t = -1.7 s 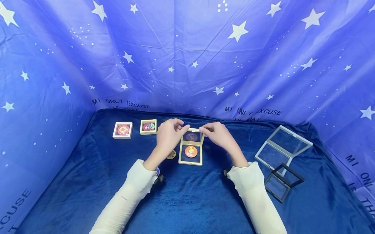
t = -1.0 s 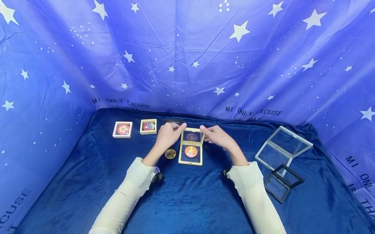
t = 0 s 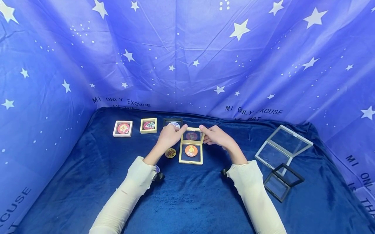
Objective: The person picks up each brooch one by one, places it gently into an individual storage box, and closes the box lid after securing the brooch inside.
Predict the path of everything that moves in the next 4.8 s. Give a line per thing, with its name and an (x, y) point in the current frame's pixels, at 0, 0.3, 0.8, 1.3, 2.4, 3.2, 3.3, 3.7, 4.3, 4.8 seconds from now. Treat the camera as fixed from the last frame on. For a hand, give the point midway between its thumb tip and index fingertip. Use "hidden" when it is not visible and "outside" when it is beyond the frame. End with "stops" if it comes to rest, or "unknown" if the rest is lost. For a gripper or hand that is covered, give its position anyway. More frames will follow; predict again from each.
left hand: (186, 132) (186, 132) (187, 133) (187, 133) (188, 135) (191, 144) (191, 145) (191, 150) (190, 154) (190, 156)
right hand: (205, 132) (205, 132) (205, 132) (205, 133) (205, 135) (204, 144) (204, 145) (204, 150) (204, 155) (203, 159)

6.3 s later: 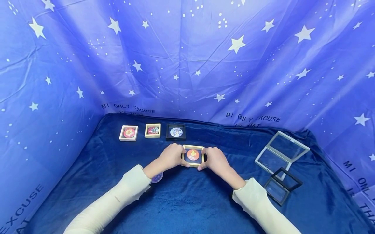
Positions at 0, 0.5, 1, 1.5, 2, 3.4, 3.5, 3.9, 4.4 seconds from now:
small black hinged display box: (282, 187) (282, 187) (282, 187) (282, 187) (279, 186) (279, 185) (279, 184) (273, 178) (268, 171)
left hand: (192, 163) (189, 155) stops
right hand: (204, 163) (209, 155) (247, 141) (275, 157) (287, 166) (294, 175) (293, 175) (287, 168) (283, 161)

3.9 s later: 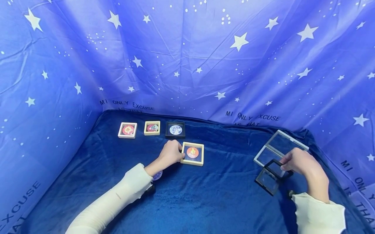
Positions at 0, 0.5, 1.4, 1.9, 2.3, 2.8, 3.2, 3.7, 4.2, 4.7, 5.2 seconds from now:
cream display box with orange brooch: (193, 154) (193, 154) (200, 136) (199, 129) (200, 128) (200, 129) stops
small black hinged display box: (273, 177) (268, 170) (253, 163) (238, 162) (225, 161) (213, 161) (207, 163) (202, 163) (201, 164) stops
left hand: (187, 156) (188, 156) (193, 139) (194, 133) (195, 131) (195, 131) (195, 132) (195, 133) (195, 133) (191, 132) (188, 132)
right hand: (287, 167) (283, 160) (266, 153) (249, 151) (234, 148) (221, 148) (215, 150) (209, 152) (207, 152) (204, 153) (203, 152)

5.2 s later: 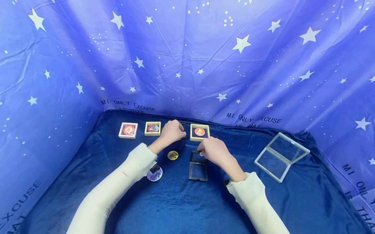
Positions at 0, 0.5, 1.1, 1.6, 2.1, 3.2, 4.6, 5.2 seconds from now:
round yellow brooch: (173, 155) (173, 155) (173, 155) (174, 155) (174, 155) (175, 154) (193, 156) (197, 159)
left hand: (189, 133) (185, 139) (181, 147) (180, 154) (179, 157) (179, 156) (197, 161) (201, 163)
right hand: (203, 153) (202, 151) (202, 150) (202, 151) (202, 151) (210, 151) (209, 147) (208, 147)

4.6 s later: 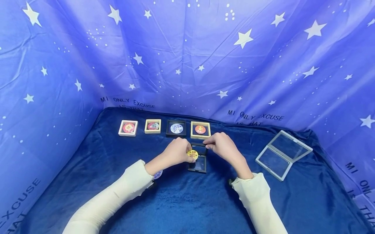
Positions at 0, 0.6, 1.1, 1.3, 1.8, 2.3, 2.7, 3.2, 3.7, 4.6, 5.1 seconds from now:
round yellow brooch: (193, 155) (197, 157) (198, 159) stops
left hand: (198, 159) (201, 162) (202, 164) (202, 164) (203, 164) (203, 164) (203, 164) (203, 162) (202, 148) (198, 141) (197, 145)

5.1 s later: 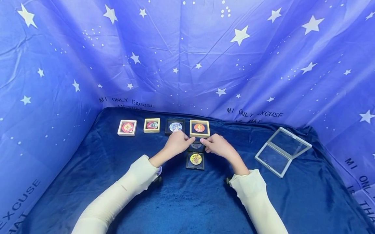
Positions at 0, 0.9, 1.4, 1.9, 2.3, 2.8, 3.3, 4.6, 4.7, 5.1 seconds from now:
left hand: (195, 144) (195, 144) (194, 144) (194, 145) (194, 147) (194, 154) (197, 159) (196, 164) stops
right hand: (207, 146) (208, 146) (207, 146) (208, 147) (208, 148) (206, 153) (205, 155) (204, 162) stops

